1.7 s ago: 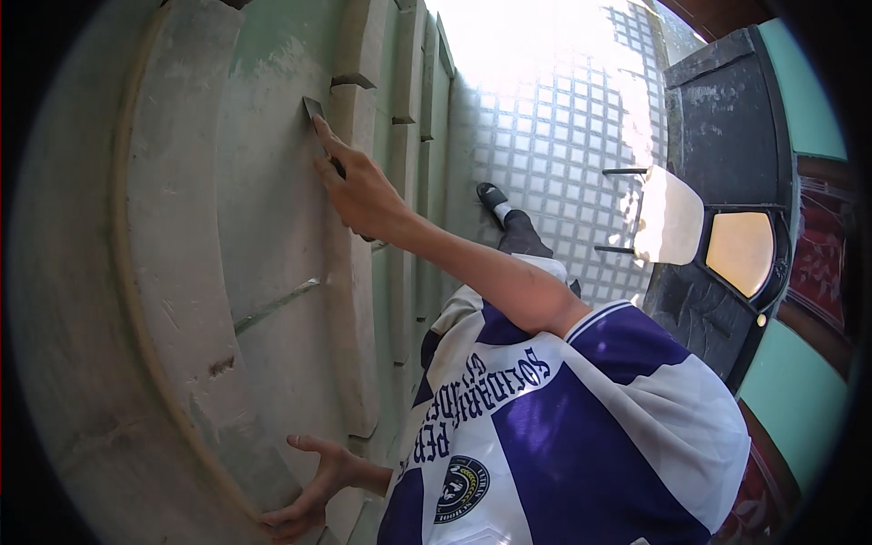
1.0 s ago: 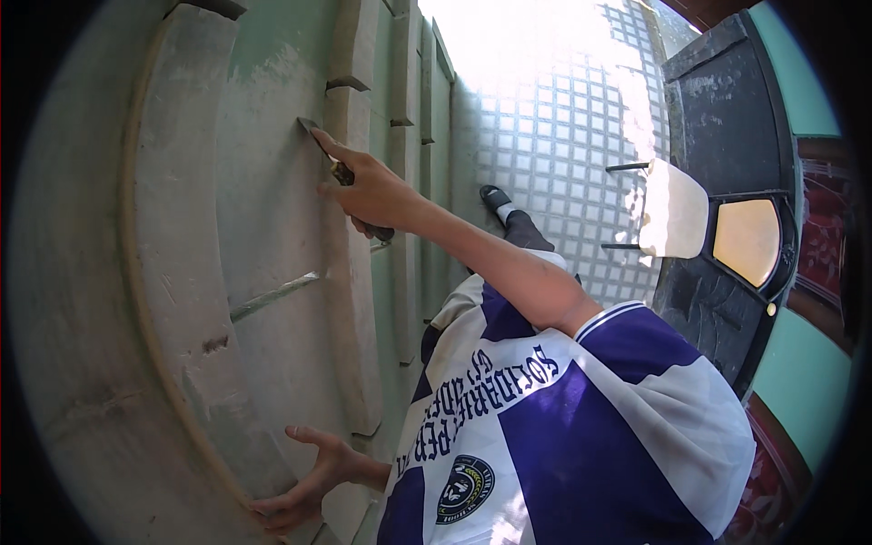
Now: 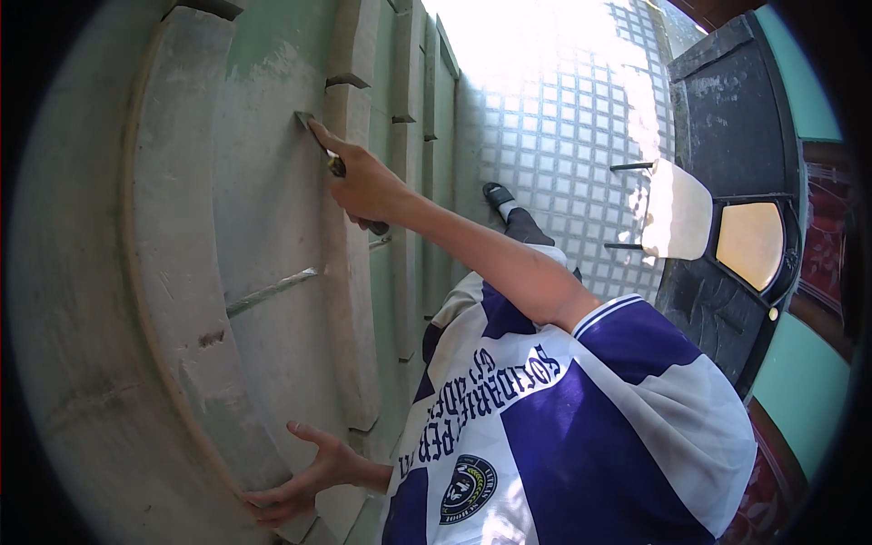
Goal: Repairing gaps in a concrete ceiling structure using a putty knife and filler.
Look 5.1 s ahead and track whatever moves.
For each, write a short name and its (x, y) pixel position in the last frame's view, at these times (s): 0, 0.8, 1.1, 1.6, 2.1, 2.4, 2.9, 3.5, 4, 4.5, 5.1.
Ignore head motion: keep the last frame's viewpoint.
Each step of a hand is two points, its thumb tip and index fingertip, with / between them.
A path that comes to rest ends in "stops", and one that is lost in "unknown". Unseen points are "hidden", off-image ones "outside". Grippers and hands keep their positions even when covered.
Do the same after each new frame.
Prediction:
putty knife with black and yellow handle: (335, 166) (342, 181) (348, 173) (386, 180) (383, 227) (438, 202) (390, 140) (382, 171) (399, 60) outside (413, 115)
left hand: (282, 422)/(240, 494) (292, 426)/(240, 491) (304, 430)/(247, 485) (385, 355)/(371, 344) (384, 332)/(358, 325) (366, 346)/(341, 359) (419, 271)/(373, 290) (420, 289)/(379, 304) (414, 326)/(380, 337) (457, 346)/(429, 355) (432, 263)/(386, 268)
right hand: (346, 187)/(317, 124) (348, 196)/(320, 140) (344, 192)/(330, 136) (368, 199)/(362, 147) (407, 245)/(368, 204) (459, 217)/(413, 188) (406, 149)/(379, 147) (395, 187)/(363, 169) (421, 68)/(394, 48) outside (441, 124)/(397, 108)

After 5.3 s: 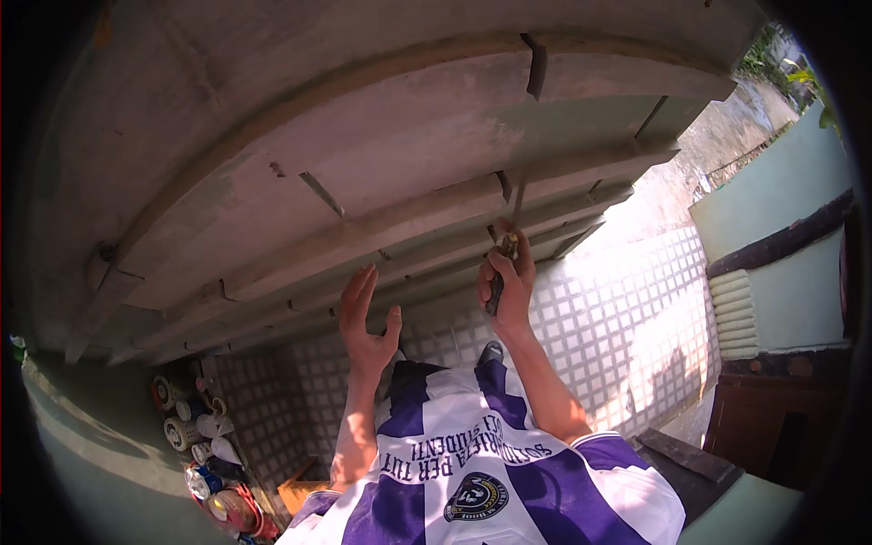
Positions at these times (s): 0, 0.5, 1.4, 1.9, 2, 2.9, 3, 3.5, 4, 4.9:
putty knife with black and yellow handle: (508, 244) (490, 263) (506, 274) (473, 288) (475, 289) (475, 311) (498, 291) (568, 203) (559, 159) (548, 146)
left hand: (391, 310)/(374, 272) (360, 264)/(332, 236) (262, 165)/(233, 139) (256, 167)/(228, 144) (254, 171)/(227, 145) (268, 177)/(236, 139) (267, 175)/(233, 138) (261, 187)/(230, 146) (252, 192)/(217, 160) (229, 162)/(216, 153)
right hand: (484, 258)/(488, 225) (481, 270)/(479, 253) (501, 301)/(502, 273) (477, 295)/(474, 282) (476, 294)/(473, 283) (464, 325)/(481, 316) (492, 303)/(510, 304) (582, 167)/(573, 201) (565, 140)/(564, 152) (533, 128)/(538, 145)

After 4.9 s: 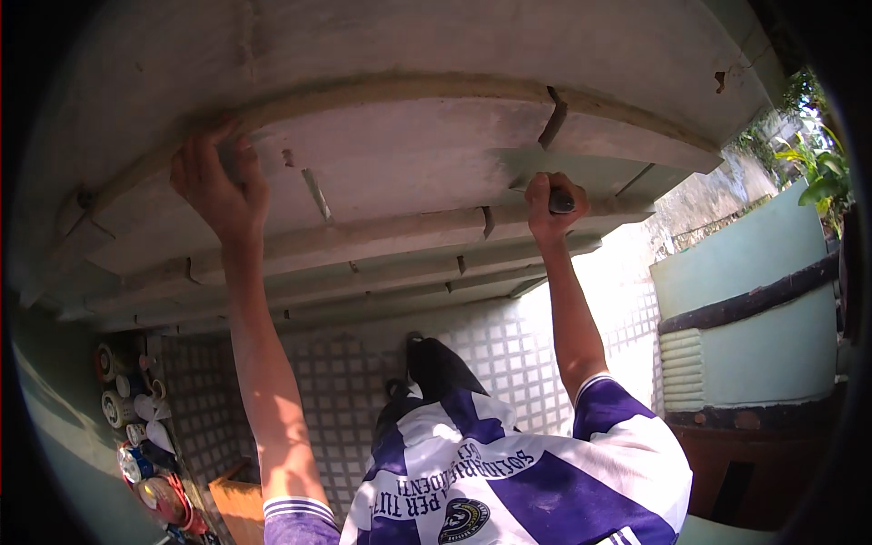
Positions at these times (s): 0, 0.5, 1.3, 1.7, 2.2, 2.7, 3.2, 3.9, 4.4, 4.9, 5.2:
putty knife with black and yellow handle: (544, 193) (542, 204) (538, 198) (538, 209) (533, 208) (545, 208) (549, 208) (537, 198) (551, 200) (569, 210) (552, 204)
left hand: (242, 136)/(230, 123) (232, 127)/(227, 125) (211, 130)/(210, 140) (221, 127)/(212, 129) (216, 134)/(211, 126) (205, 143)/(204, 125) (205, 145)/(207, 125) (213, 146)/(216, 129) stops
right hand: (533, 175)/(533, 191) (519, 204)/(528, 209) (517, 190)/(528, 200) (520, 208)/(535, 215) (522, 202)/(532, 213) (531, 205)/(541, 214) (528, 203)/(540, 212) (526, 197)/(534, 207) (535, 192)/(546, 210) (550, 201)/(558, 217) (534, 191)/(544, 208)

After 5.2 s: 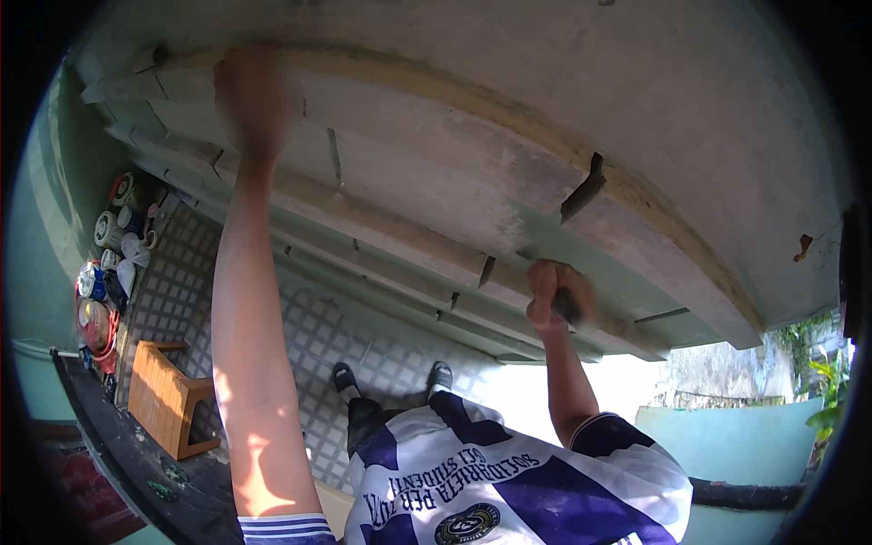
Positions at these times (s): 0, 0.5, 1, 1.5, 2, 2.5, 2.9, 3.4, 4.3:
putty knife with black and yellow handle: (553, 290) (549, 284) (554, 296) (559, 311) (549, 301) (556, 284) (570, 292) (556, 275) (554, 281)
right hand: (542, 267)/(542, 289) (540, 270)/(541, 289) (538, 275)/(543, 297) (543, 272)/(545, 299) (528, 279)/(535, 303) (550, 267)/(554, 296) (557, 267)/(560, 295) (552, 259)/(553, 287) (541, 254)/(542, 281)

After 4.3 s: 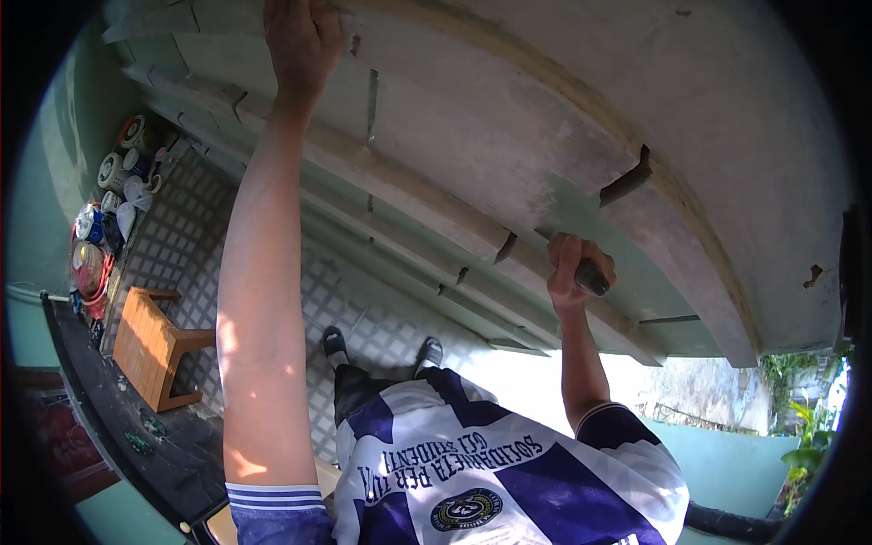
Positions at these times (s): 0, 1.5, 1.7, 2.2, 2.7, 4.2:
putty knife with black and yellow handle: (576, 263) (576, 281) (574, 279) (580, 280) (578, 268) (583, 267)
right hand: (568, 234)/(564, 262) (559, 244)/(561, 268) (558, 240)/(559, 265) (583, 255)/(579, 280) (575, 239)/(571, 265) (597, 282)/(573, 273)

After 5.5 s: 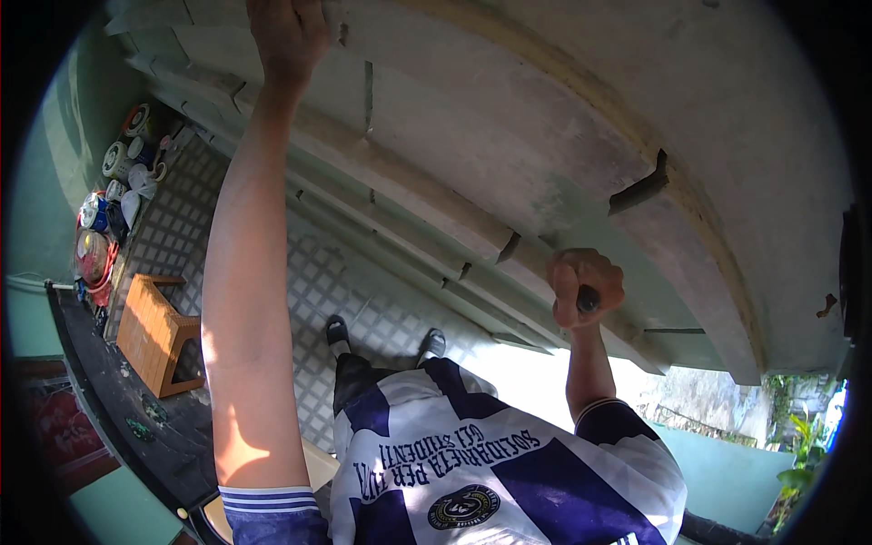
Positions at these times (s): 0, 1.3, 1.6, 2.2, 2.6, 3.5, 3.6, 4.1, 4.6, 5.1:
putty knife with black and yellow handle: (579, 289) (586, 317) (581, 299) (590, 305) (581, 310) (573, 309) (574, 301) (567, 293) (573, 309) (576, 306)
right hand: (563, 260)/(577, 291) (561, 270)/(573, 300) (571, 293)/(581, 318) (575, 296)/(587, 320) (560, 298)/(582, 322) (547, 299)/(568, 323) (548, 308)/(570, 329) (542, 298)/(567, 319) (546, 298)/(568, 320) (549, 306)/(572, 331)

